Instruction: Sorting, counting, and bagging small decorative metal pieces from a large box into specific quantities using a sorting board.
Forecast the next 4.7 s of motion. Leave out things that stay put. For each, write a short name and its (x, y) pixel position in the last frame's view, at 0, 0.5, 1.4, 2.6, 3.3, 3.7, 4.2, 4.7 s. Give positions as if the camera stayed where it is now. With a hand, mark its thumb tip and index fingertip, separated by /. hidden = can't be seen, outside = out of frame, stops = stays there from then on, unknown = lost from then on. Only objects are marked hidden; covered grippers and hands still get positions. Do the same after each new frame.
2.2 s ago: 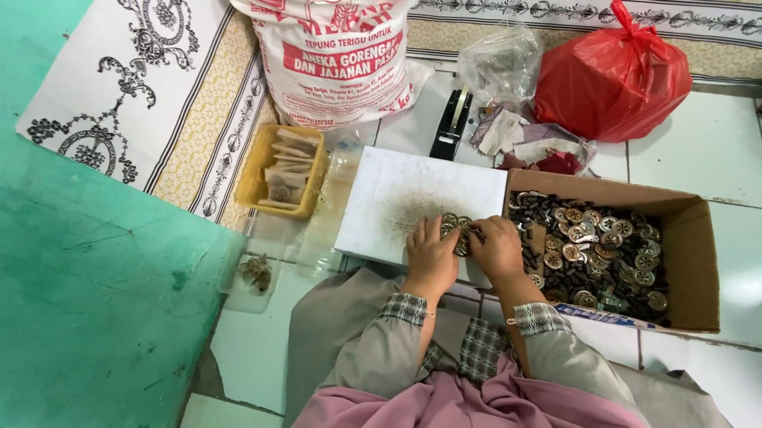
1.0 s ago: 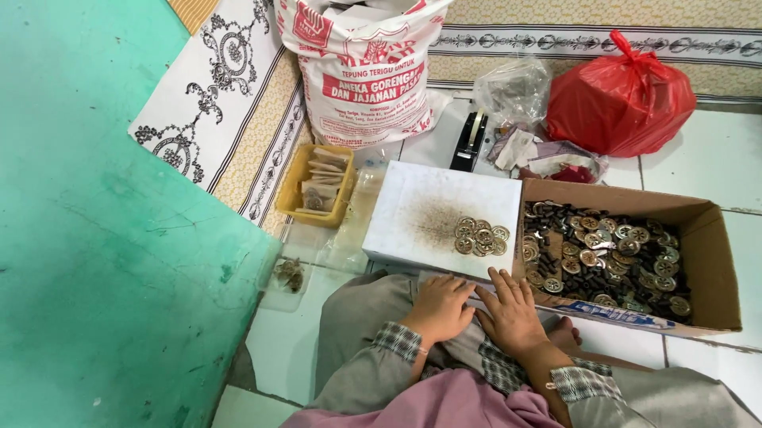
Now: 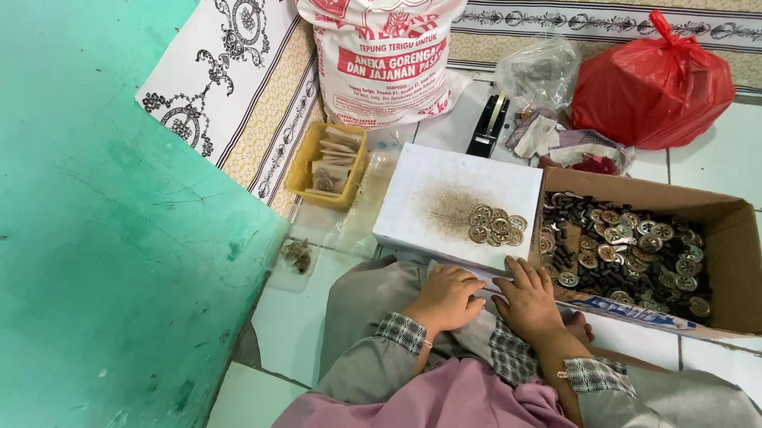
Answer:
small clear plastic bag: hidden hidden hidden hidden (365, 206) (365, 206) (359, 210) (357, 219)
left hand: (484, 299)/(483, 284) (482, 299)/(481, 285) (482, 297)/(481, 285) (473, 284)/(473, 270) (363, 246)/(355, 242) (354, 248)/(352, 240) (342, 245)/(344, 226) (353, 240)/(351, 246)

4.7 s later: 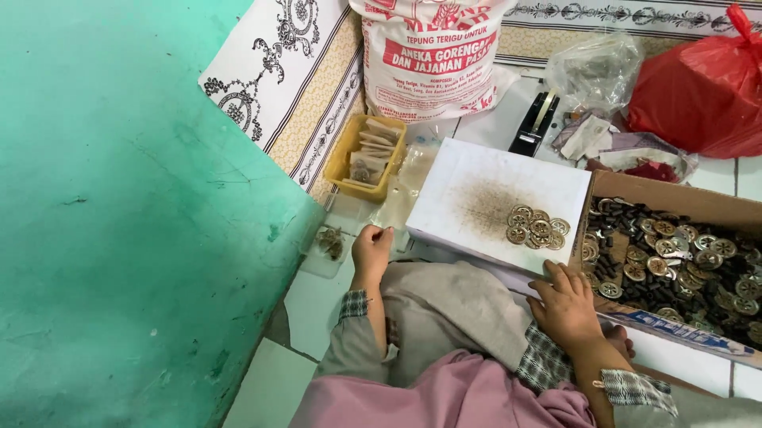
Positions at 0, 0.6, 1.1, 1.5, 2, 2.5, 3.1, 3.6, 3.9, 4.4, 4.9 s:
small clear plastic bag: (394, 209) (492, 268) (524, 305) (520, 296) (528, 230) (518, 239) (509, 234) (512, 208) (512, 204) (511, 218) (508, 209)
round metal ornament: (560, 226) (560, 226) (560, 226) (560, 226) (559, 226) (558, 226) (542, 214) hidden hidden hidden hidden
round metal ornament: (555, 240) (555, 240) (555, 240) (555, 240) (555, 240) (555, 240) (555, 240) (555, 240) (538, 229) (559, 215) hidden
left hand: (389, 229)/(386, 236) (529, 312)/(519, 299) (518, 294)/(517, 279) (508, 290)/(520, 288) (508, 228)/(522, 218) (498, 233)/(512, 220) (494, 234)/(505, 221) (480, 204)/(502, 180) (481, 191)/(503, 166) (487, 211)/(506, 191) (475, 201)/(496, 178)
right hand: (529, 299)/(533, 285) (517, 322)/(517, 300) (533, 331)/(539, 312) (535, 292)/(531, 289) (554, 222)/(555, 211) (541, 234)/(558, 227) (551, 223)/(555, 213) (561, 216)/(564, 208) (541, 233)/(555, 222) (574, 223)/(581, 219) (538, 228)/(539, 220)

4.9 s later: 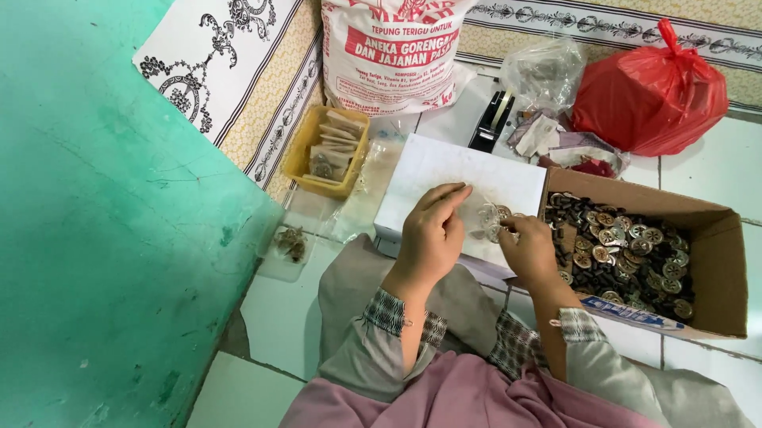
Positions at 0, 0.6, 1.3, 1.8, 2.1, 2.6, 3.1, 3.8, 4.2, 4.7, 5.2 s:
small clear plastic bag: (480, 215) (464, 230) (457, 238) (462, 237) (464, 230) (469, 236) (474, 233) (494, 191) (491, 199) (490, 202) (489, 188)
left hand: (449, 208)/(470, 184) (440, 226)/(458, 206) (429, 240)/(445, 219) (438, 234)/(455, 215) (434, 225)/(451, 204) (439, 239)/(455, 216) (452, 227)/(465, 208) (467, 178)/(486, 157) (465, 185)/(484, 164) (473, 189)/(489, 168) (464, 177)/(480, 152)
right hand: (501, 230)/(502, 222) (485, 235)/(486, 223) (501, 231)/(506, 223) (513, 221)/(513, 218) (506, 232)/(510, 225) (489, 237)/(507, 224) (492, 223)/(497, 216) (531, 227)/(533, 222) (515, 239)/(526, 231) (501, 193)/(515, 180) (520, 221)/(530, 212)

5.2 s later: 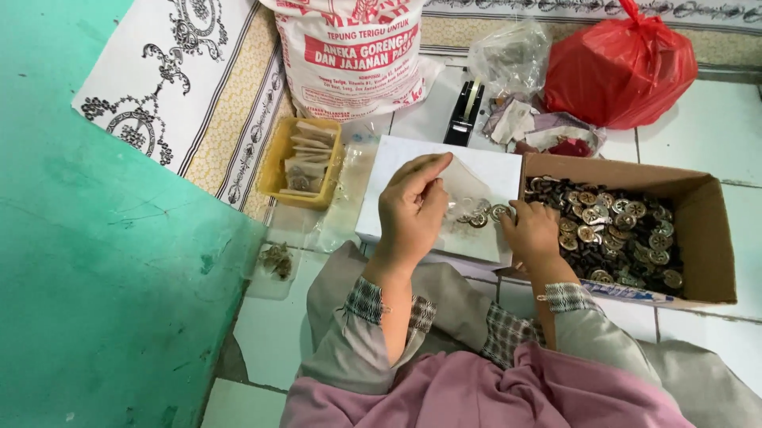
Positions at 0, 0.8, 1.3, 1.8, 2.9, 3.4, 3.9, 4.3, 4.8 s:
small clear plastic bag: (463, 193) (460, 211) (456, 204) (442, 209) (470, 187) (465, 195) (466, 201) (452, 204) (448, 210)
left hand: (438, 184)/(451, 157) (440, 203)/(450, 177) (430, 198)/(441, 171) (422, 204)/(428, 180) (446, 176)/(453, 148) (443, 183)/(450, 160) (447, 191)/(458, 169) (427, 187)/(438, 164) (421, 207)/(439, 192)
right hand: (504, 214)/(513, 204) (477, 203)/(482, 193) (478, 217)/(487, 214) (475, 216)/(478, 208) (494, 206)/(499, 204) (483, 226)/(496, 217) (469, 194)/(486, 178) (493, 213)/(496, 210) (469, 209)/(477, 199)

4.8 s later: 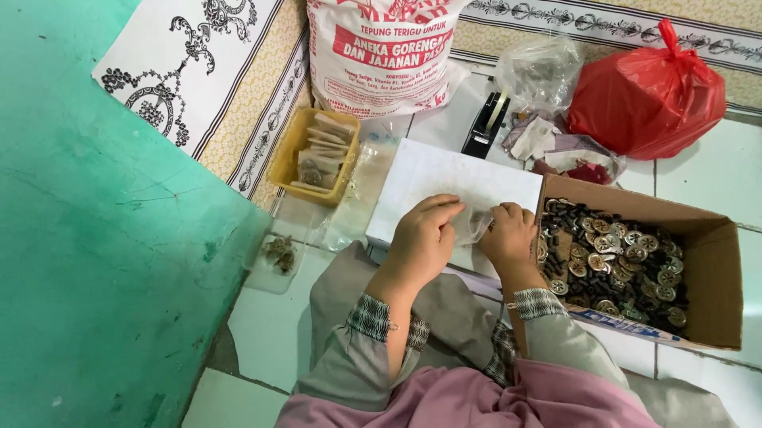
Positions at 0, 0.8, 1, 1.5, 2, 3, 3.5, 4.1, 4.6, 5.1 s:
small clear plastic bag: (470, 224) (488, 238) (480, 245) (486, 249) (524, 252) (546, 308) (533, 317) (513, 222) (487, 238) (492, 237)
round metal ornament: hidden (495, 229) (495, 229) (501, 232) (569, 244) hidden hidden hidden hidden hidden
left hand: (443, 217)/(463, 204) (459, 221)/(480, 196) (451, 233)/(471, 210) (458, 251)/(479, 225) (505, 243)/(526, 220) (530, 300)/(538, 279) (522, 291)/(522, 294) (497, 226)/(496, 233) (461, 286)/(466, 283) (463, 288)/(468, 289)
right hand: (483, 221)/(491, 213) (533, 231)/(534, 226) (504, 242)/(508, 237) (496, 237)/(505, 231) (550, 245)/(572, 238) (566, 292)/(572, 295) (559, 307)/(568, 307) (546, 242)/(541, 242) (499, 303)/(500, 302) (508, 301)/(507, 302)

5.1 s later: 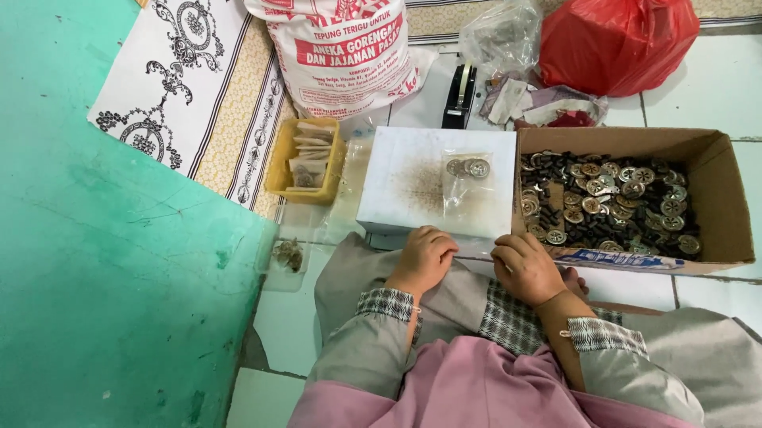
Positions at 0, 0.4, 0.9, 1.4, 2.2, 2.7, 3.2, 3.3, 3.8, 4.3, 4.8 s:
small clear plastic bag: (468, 195) (467, 196) (466, 196) (465, 192) (467, 198) (469, 196) (468, 195) (470, 195) (470, 202) (465, 204) (465, 214)
left hand: (452, 249)/(456, 248) (450, 245)/(454, 242) (456, 232)/(458, 226) (460, 231)/(461, 229) (456, 233)/(458, 228) (460, 225)/(462, 221) (460, 227)/(463, 225) (461, 225)/(463, 224) (458, 222)/(463, 223) (455, 225)/(458, 222) (453, 227)/(457, 217)
right hand: (495, 251)/(493, 252) (493, 244)/(492, 237) (489, 237)/(496, 228) (488, 229)/(492, 223) (489, 235)/(486, 230) (487, 232)/(496, 222) (479, 240)/(483, 226) (483, 235)/(482, 230) (483, 233)/(487, 223) (473, 236)/(476, 228) (481, 236)/(486, 223)

